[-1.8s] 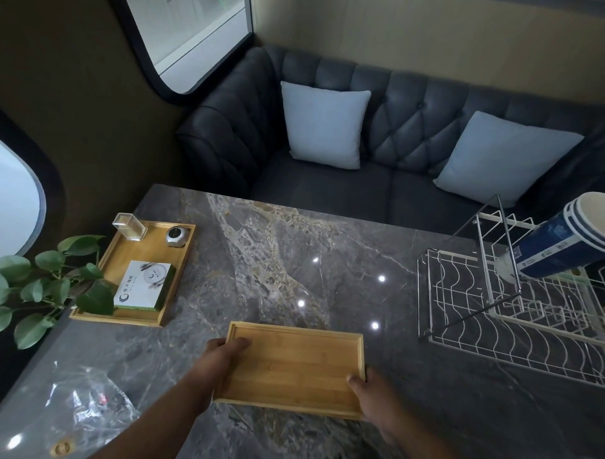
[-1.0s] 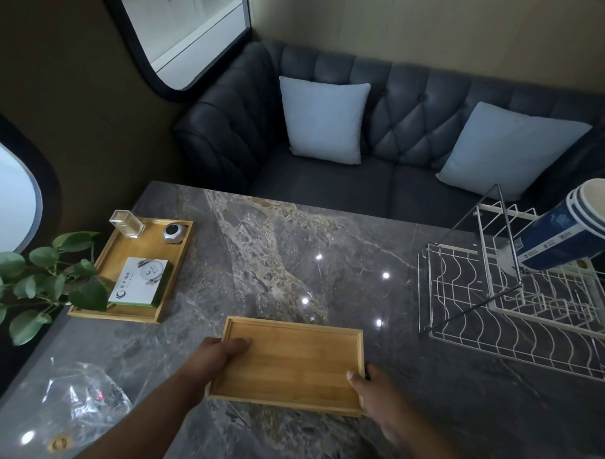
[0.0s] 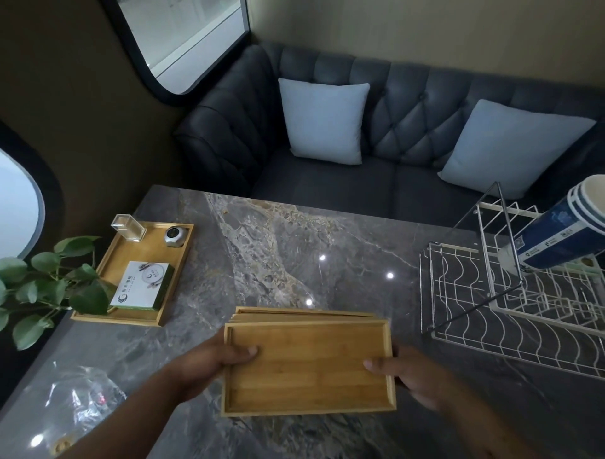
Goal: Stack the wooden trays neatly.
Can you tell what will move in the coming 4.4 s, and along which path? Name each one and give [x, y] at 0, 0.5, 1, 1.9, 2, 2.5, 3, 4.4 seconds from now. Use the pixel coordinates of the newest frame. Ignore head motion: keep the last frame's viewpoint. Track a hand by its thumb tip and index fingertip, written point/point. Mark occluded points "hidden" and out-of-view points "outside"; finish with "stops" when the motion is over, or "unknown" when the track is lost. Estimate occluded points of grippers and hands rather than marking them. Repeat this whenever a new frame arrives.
stack of wooden trays: [308, 364] [319, 351] [319, 356] [314, 352] [312, 353] [312, 348] [288, 318] [327, 323]
left hand: [257, 356]/[257, 331] [264, 377]/[256, 321] [266, 385]/[260, 320] [264, 375]/[259, 328] [263, 375]/[258, 328] [262, 376]/[247, 325] [279, 358]/[279, 325] [310, 357]/[300, 294]
right hand: [365, 369]/[359, 348] [372, 389]/[379, 333] [370, 387]/[378, 342] [331, 374]/[321, 317] [319, 374]/[308, 317] [312, 373]/[307, 318] [307, 357]/[329, 292] [335, 366]/[345, 307]

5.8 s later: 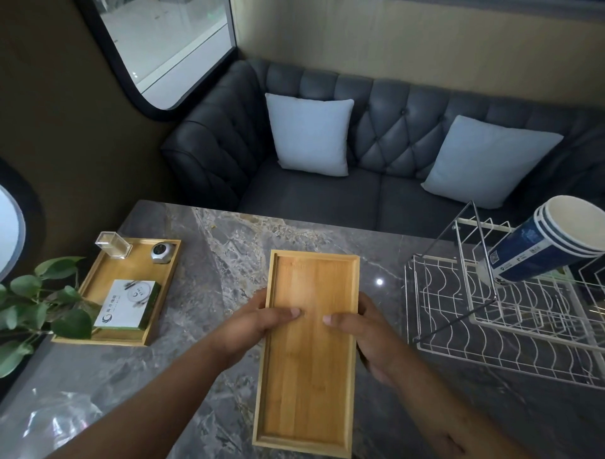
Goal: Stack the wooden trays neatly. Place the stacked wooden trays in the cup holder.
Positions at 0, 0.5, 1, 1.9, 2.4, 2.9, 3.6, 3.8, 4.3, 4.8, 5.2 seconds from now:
stack of wooden trays: [308, 348] [315, 355] [351, 361] [383, 449] outside outside [547, 391] [535, 368] [513, 334] [498, 316] [494, 316]
left hand: [300, 314]/[295, 292] [310, 365]/[314, 343] [347, 390]/[342, 377] [369, 445]/[366, 446] outside outside [563, 422]/[526, 402] [548, 403]/[530, 396] [527, 387]/[495, 372] [507, 358]/[476, 352] [497, 354]/[470, 351]
right hand: [323, 322]/[331, 295] [332, 329]/[326, 316] [373, 394]/[356, 380] outside/[389, 456] outside outside [585, 447]/[542, 421] [560, 419]/[535, 398] [536, 378]/[514, 362] [522, 359]/[513, 351] [518, 357]/[507, 350]

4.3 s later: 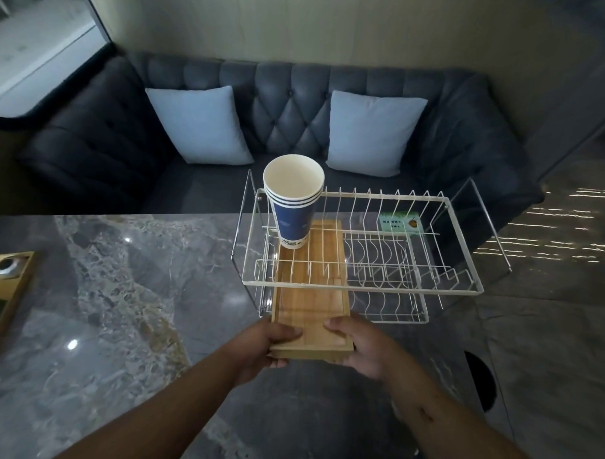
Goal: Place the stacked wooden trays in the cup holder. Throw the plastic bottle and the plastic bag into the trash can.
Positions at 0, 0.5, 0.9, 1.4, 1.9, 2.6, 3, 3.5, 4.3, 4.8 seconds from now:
stack of wooden trays: [311, 289] [308, 276] [309, 277] stops
white-capped plastic bottle: [414, 412] [414, 412] [414, 412] [414, 412] [414, 412] [414, 412] [414, 412] [414, 412] [402, 407] [268, 407]
left hand: [302, 334]/[301, 326] [301, 311]/[298, 311] [300, 309]/[298, 311] [302, 310]/[292, 311] [302, 315]/[285, 309] [262, 386]/[257, 377] [242, 424]/[247, 387] [272, 441]/[272, 405] [287, 427]/[279, 391] [182, 424]/[182, 400]
right hand: [323, 325]/[322, 314] [321, 310]/[322, 304] [321, 308]/[324, 304] [321, 307]/[325, 308] [320, 312]/[331, 309] [319, 396]/[326, 389] outside/[333, 451] outside [393, 426]/[411, 391] [249, 433]/[263, 385]

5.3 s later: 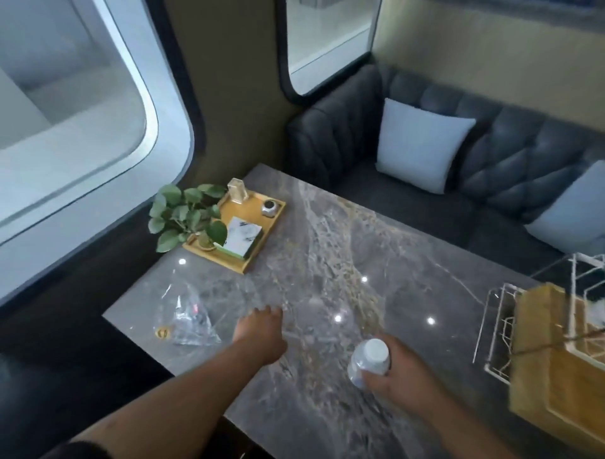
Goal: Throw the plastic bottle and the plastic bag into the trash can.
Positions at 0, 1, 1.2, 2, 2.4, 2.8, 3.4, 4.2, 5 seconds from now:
white-capped plastic bottle: [369, 362] [333, 325] [371, 347] outside outside outside outside outside outside
clear plastic bag: [184, 317] [239, 316] [281, 324] [470, 438] outside outside outside outside outside
left hand: [283, 339]/[277, 316] [244, 321]/[242, 293] [283, 329]/[285, 304] [474, 452]/[482, 419] outside/[527, 451] outside outside outside outside
right hand: [360, 379]/[367, 351] [324, 341]/[334, 316] [360, 361]/[367, 337] outside outside outside outside outside outside

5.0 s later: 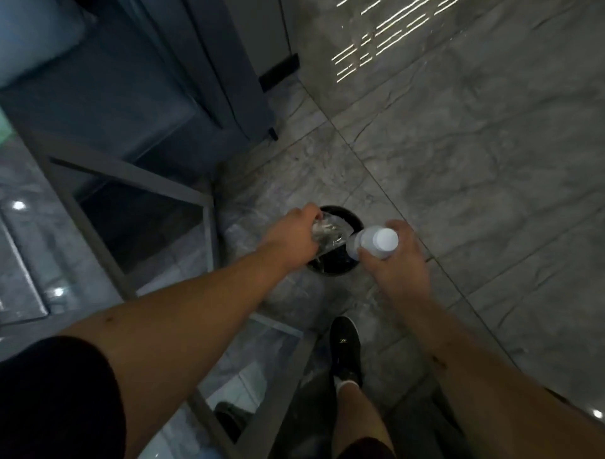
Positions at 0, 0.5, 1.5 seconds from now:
white-capped plastic bottle: [372, 243] [358, 245] [354, 245]
left hand: [315, 242]/[318, 219] [320, 243]/[315, 222] [330, 247]/[319, 228]
right hand: [359, 250]/[386, 225] [347, 251]/[369, 234] [342, 250]/[361, 236]

